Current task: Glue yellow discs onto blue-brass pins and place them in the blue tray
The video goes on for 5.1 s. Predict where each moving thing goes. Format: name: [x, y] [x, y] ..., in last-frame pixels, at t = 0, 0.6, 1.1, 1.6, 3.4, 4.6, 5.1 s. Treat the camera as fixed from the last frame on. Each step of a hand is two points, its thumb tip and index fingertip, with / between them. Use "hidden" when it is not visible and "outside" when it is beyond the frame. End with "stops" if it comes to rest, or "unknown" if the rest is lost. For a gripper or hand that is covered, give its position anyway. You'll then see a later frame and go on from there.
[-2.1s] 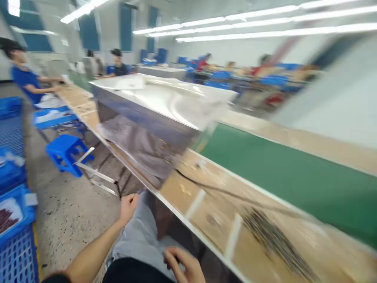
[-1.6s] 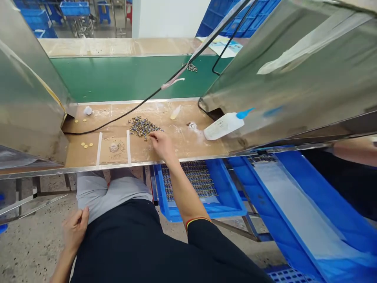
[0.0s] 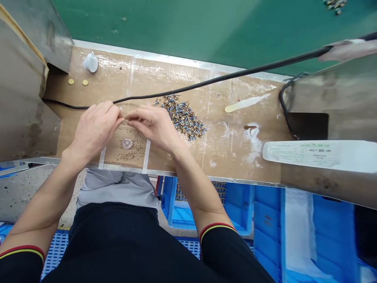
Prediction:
wooden toothpick: [125, 119] [125, 144] [120, 144] [126, 144] hidden [118, 134] [118, 134]
left hand: [125, 119]/[117, 122] [110, 155]/[112, 152] stops
right hand: [129, 119]/[124, 121] [134, 143]/[131, 147] [131, 142]/[128, 146] [136, 143]/[133, 146] [155, 128]/[152, 128] [158, 153]/[157, 150] [159, 154]/[162, 152]

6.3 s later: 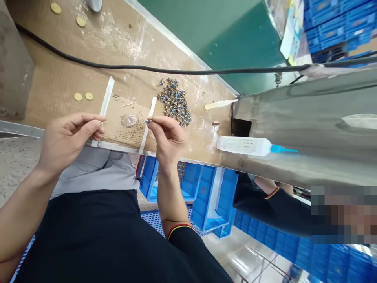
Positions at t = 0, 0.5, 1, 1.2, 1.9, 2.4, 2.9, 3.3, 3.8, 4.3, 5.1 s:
yellow disc: [102, 123] [101, 123] [100, 124] [100, 125] [99, 125] [100, 124] [98, 123] [115, 138] [115, 142] stops
blue-brass pin: [148, 121] [138, 120] [136, 120] [136, 121] [136, 122] [138, 119] [141, 118] [128, 138] [120, 142] stops
left hand: [103, 120]/[105, 118] [100, 120]/[103, 117] [99, 123]/[103, 119] [98, 123]/[102, 119] [99, 123]/[103, 120] [100, 123]/[103, 119] [106, 129]/[104, 116] [121, 143]/[119, 130] [122, 146]/[117, 137] [121, 147]/[116, 139] [118, 146]/[124, 137]
right hand: [150, 124]/[152, 120] [145, 123]/[138, 120] [144, 124]/[135, 121] [143, 124]/[135, 121] [143, 124]/[135, 122] [145, 121]/[138, 118] [147, 122]/[140, 118] [136, 141]/[130, 136] [128, 146]/[122, 141] stops

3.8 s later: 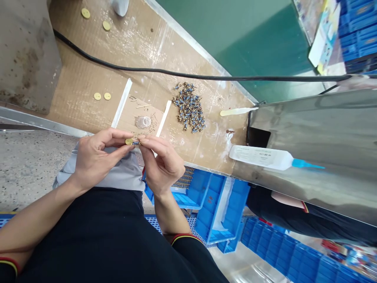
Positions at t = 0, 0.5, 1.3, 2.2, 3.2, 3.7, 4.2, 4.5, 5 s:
yellow disc: [130, 141] [130, 143] [132, 142] [137, 145] [156, 154] [173, 166] [152, 151] hidden hidden
blue-brass pin: [137, 142] [136, 143] [137, 142] [141, 150] [156, 160] [175, 176] [149, 157] hidden hidden
left hand: [137, 145]/[133, 137] [135, 147]/[132, 139] [134, 145]/[141, 137] [132, 145]/[140, 142] [147, 152]/[164, 148] [156, 165]/[202, 153] [150, 160]/[155, 135] [177, 176]/[179, 157] [177, 183]/[177, 164]
right hand: [143, 146]/[139, 141] [140, 147]/[138, 142] [143, 146]/[140, 140] [142, 159]/[148, 150] [157, 154]/[160, 152] [172, 168]/[181, 167] [157, 153]/[153, 146] [169, 172]/[162, 167] [165, 183]/[162, 182]

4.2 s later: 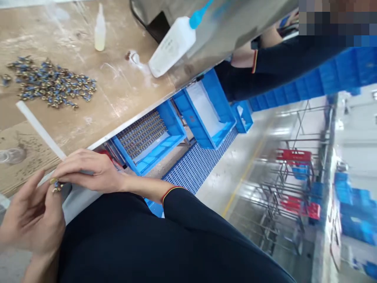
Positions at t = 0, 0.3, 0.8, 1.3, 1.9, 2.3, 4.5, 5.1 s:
blue-brass pin: hidden hidden hidden hidden hidden hidden [91, 120] [54, 145]
left hand: [64, 185]/[34, 170] [96, 173]/[83, 157] [105, 176]/[97, 159] [100, 179]/[92, 163] outside outside outside [3, 197]/outside
right hand: [60, 176]/[50, 176] [91, 176]/[83, 177] [142, 157]/[140, 158] [136, 163]/[138, 158] [120, 154]/[126, 154] [78, 113]/[75, 117] [89, 124]/[94, 117] [58, 146]/[53, 145]

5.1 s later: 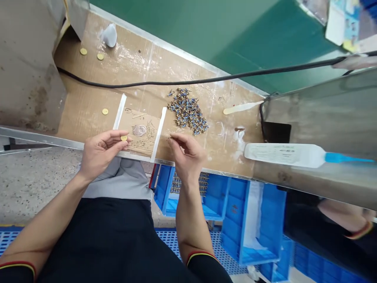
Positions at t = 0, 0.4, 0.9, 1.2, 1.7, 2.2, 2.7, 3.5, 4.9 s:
yellow disc: [124, 138] [124, 138] [124, 144] [124, 144] [124, 142] [125, 139] [125, 138] [129, 148] [129, 152]
blue-brass pin: [169, 137] [152, 131] [146, 130] [146, 131] [145, 131] [146, 132] [147, 130] [132, 148] [132, 154]
left hand: [130, 142]/[129, 133] [128, 141]/[128, 133] [128, 145]/[130, 145] [128, 145]/[131, 146] [129, 145]/[130, 139] [131, 144]/[130, 135] [129, 142]/[131, 132] [132, 154]/[135, 140] [129, 157]/[139, 147]
right hand: [170, 140]/[168, 136] [155, 131]/[153, 129] [153, 131]/[145, 130] [152, 132]/[145, 132] [152, 134]/[144, 133] [152, 133]/[146, 131] [154, 132]/[147, 129] [138, 150]/[133, 146] [137, 163]/[132, 159]

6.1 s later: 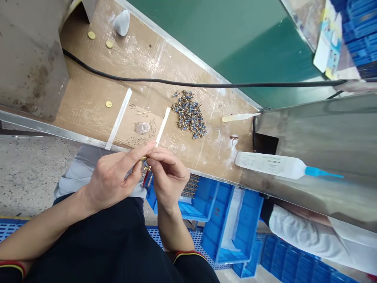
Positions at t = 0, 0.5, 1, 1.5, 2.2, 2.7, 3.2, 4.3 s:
yellow disc: [144, 159] [149, 159] [160, 156] hidden hidden hidden hidden hidden
blue-brass pin: [147, 165] [150, 163] [158, 150] hidden hidden hidden hidden hidden
left hand: [140, 161]/[161, 142] [149, 161]/[158, 150] [166, 158]/[163, 150] [161, 169]/[160, 151] [173, 185]/[168, 165] [172, 185]/[168, 167] [111, 89]/[110, 81] [117, 109]/[116, 107]
right hand: [148, 158]/[148, 158] [153, 159]/[153, 158] [173, 160]/[163, 155] [160, 171]/[157, 167] [164, 191]/[164, 190] [160, 191]/[163, 190] [183, 191]/[182, 193] [188, 130]/[185, 128]

